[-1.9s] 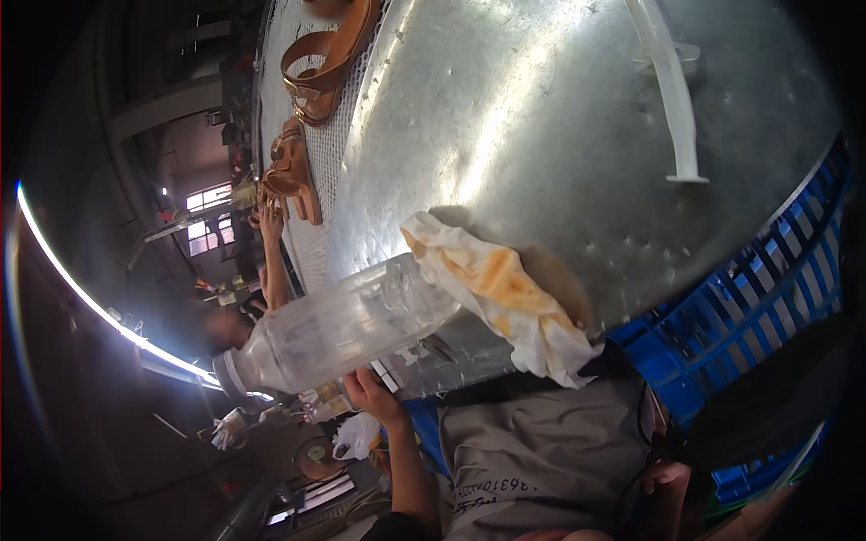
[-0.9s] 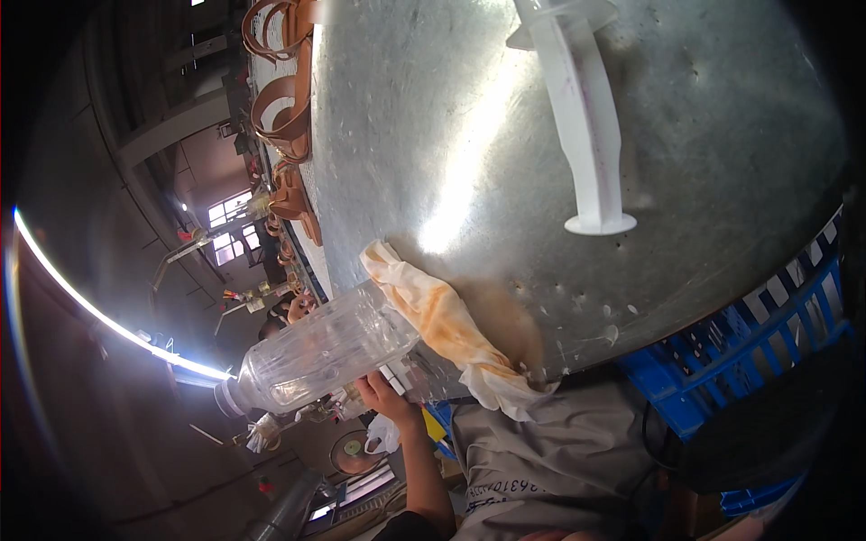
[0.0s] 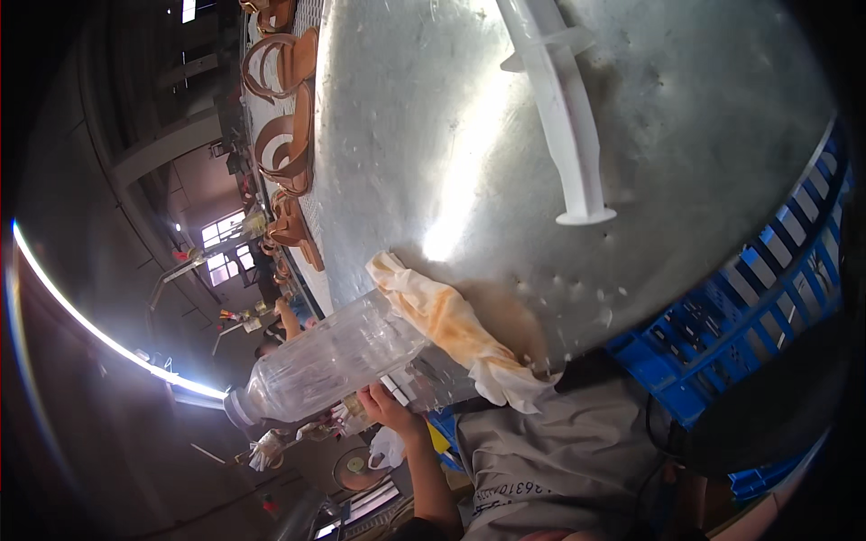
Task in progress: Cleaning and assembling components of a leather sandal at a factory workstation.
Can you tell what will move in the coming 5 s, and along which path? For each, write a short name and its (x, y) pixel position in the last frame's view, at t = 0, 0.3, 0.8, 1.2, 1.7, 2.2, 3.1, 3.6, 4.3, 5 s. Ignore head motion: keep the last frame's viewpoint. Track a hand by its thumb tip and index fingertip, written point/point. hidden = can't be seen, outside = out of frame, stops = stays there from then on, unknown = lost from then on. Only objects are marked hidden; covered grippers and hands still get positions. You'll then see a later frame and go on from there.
tan sandal with red-green striped strap: (291, 142) (291, 142) (291, 142) (291, 142) (260, 214) (375, 439) (492, 480) (500, 469) (541, 479) (533, 483)
left hand: (369, 384)/(376, 379) (370, 380)/(380, 377) (389, 376)/(402, 376) (289, 275)/(300, 263) (261, 230)/(273, 222) (404, 484)/(379, 475) (378, 477)/(388, 461) (409, 457)/(407, 443) (474, 470)/(474, 461) (464, 469)/(455, 464)
right hand: (628, 451)/(617, 455) (645, 444)/(635, 448) (692, 432)/(684, 433) (708, 407)/(701, 401) (744, 475)/(747, 476) outside/(402, 505) (520, 515)/(528, 488) (546, 505)/(543, 487) (560, 510)/(551, 493) (553, 514)/(550, 501)

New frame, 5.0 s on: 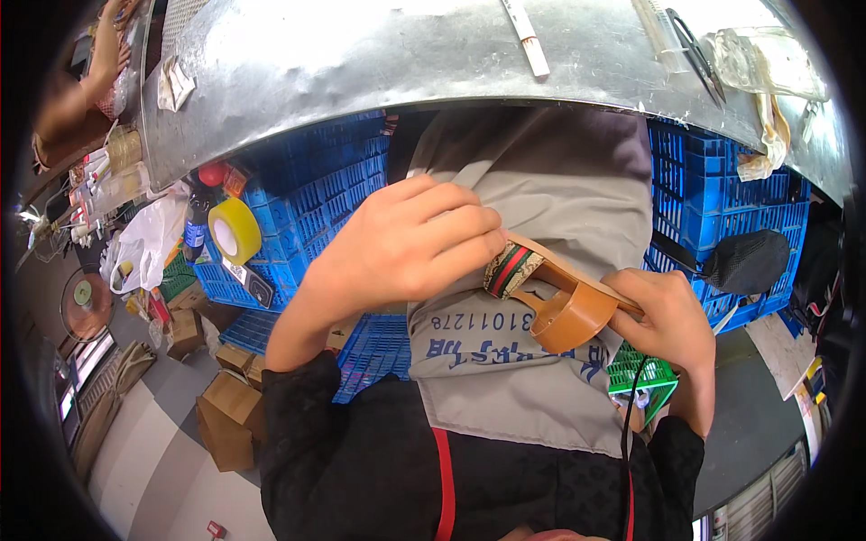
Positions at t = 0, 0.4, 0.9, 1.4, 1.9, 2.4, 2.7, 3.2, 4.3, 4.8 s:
tan sandal with red-green striped strap: (555, 284) (557, 286) (541, 276) (543, 281) (552, 285) (581, 288) (597, 293) (573, 297) (593, 275) (594, 246)
left hand: (476, 250)/(495, 232) (466, 238)/(483, 227) (421, 195)/(424, 186) (458, 234)/(460, 228) (467, 247)/(473, 236) (479, 253)/(486, 256) (505, 277)/(506, 281) (467, 235)/(490, 240) (547, 241)/(499, 231) (585, 300)/(503, 253)
right hand: (610, 314)/(613, 295) (610, 315)/(606, 295) (599, 315)/(598, 294) (606, 316)/(597, 295) (596, 313)/(598, 295) (596, 312)/(604, 298) (601, 317)/(607, 306) (602, 322)/(604, 310) (695, 112)/(693, 92) (712, 101)/(720, 96)

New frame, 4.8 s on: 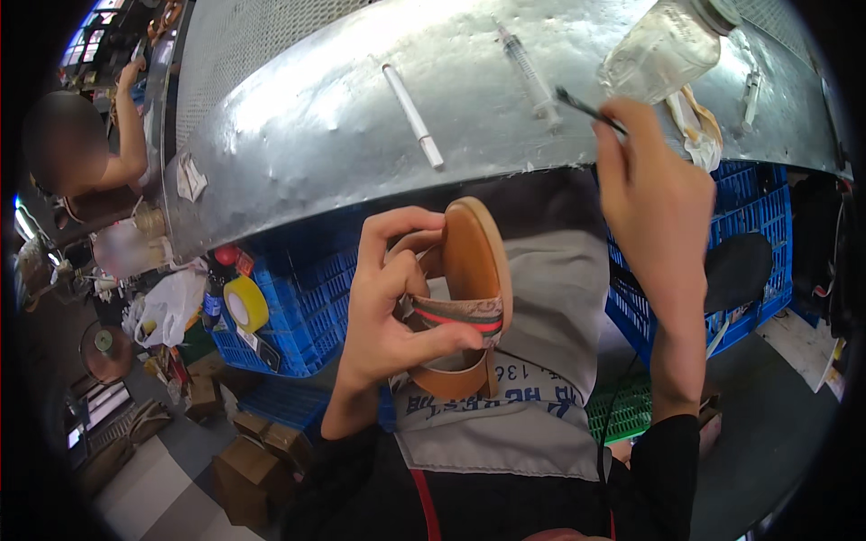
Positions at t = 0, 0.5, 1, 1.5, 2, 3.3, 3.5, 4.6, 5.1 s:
tan sandal with red-green striped strap: (463, 298) (450, 305) (447, 311) (455, 315) (459, 320) (466, 320) (468, 319) (469, 306) (469, 287)
black thread snips: (593, 112) (558, 336) (530, 331) (538, 328) (545, 335) (551, 331) (552, 329) (554, 321) (565, 324)
left hand: (483, 343)/(423, 311) (472, 349)/(410, 331) (474, 358)/(412, 341) (484, 363)/(420, 345) (492, 367)/(434, 349) (498, 358)/(445, 348) (499, 356)/(446, 344) (493, 337)/(446, 327) (457, 317)/(455, 279)
right hand: (606, 136)/(616, 128) (528, 362)/(540, 316) (493, 351)/(519, 306) (507, 348)/(537, 308) (511, 354)/(539, 321) (526, 342)/(547, 338) (526, 338)/(547, 336) (526, 338)/(549, 316) (527, 340)/(553, 313)

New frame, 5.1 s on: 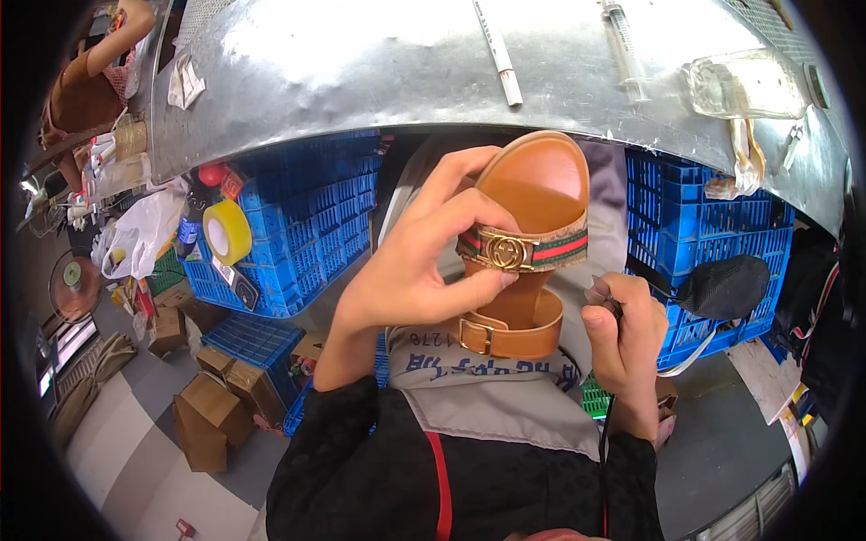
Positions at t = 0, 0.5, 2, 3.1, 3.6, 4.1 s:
black thread snips: (605, 300) (586, 281) (561, 247) (610, 295) (561, 325) (553, 327)
left hand: (504, 277)/(511, 234) (502, 261)/(503, 224) (518, 224)/(506, 226) (517, 213)/(512, 213) (523, 214)/(517, 208) (525, 220)/(510, 202)
right hand: (567, 311)/(593, 287) (549, 290)/(583, 268) (547, 235)/(588, 230) (561, 309)/(614, 273) (531, 327)/(590, 316) (526, 321)/(588, 320)

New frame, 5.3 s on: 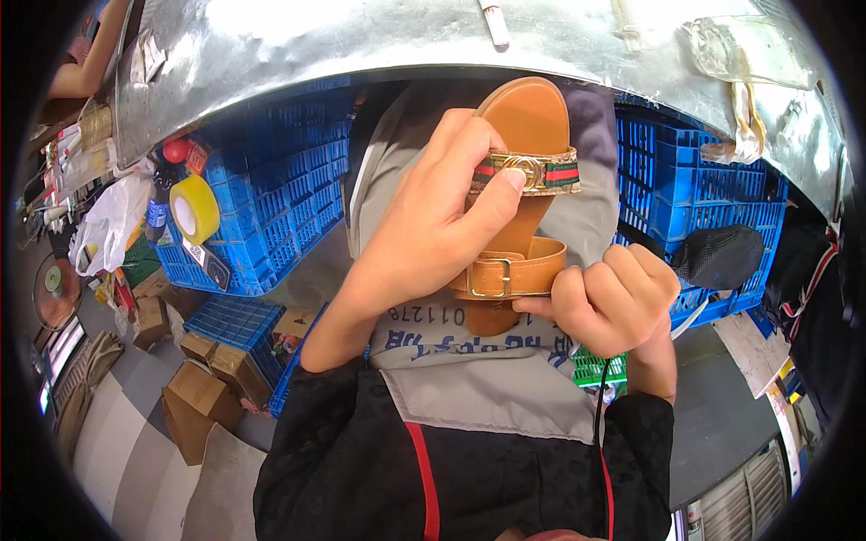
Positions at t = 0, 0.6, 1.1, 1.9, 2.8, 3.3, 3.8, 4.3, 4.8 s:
tan sandal with red-green striped strap: (517, 203) (515, 200) (538, 212) (408, 222) (428, 238) stops
black thread snips: (544, 298) (556, 296) (651, 258) (552, 290) (524, 320) (520, 326) stops
left hand: (517, 180)/(495, 164) (515, 175)/(496, 162) (527, 219)/(519, 196) (353, 198)/(346, 225) (383, 171)/(387, 207) (405, 166)/(381, 202) unknown
right hand: (521, 289)/(580, 281) (525, 287)/(595, 286) (583, 266)/(640, 236) (527, 314)/(550, 281) (510, 333)/(536, 313) (501, 342)/(534, 320) (499, 339)/(532, 328) stops

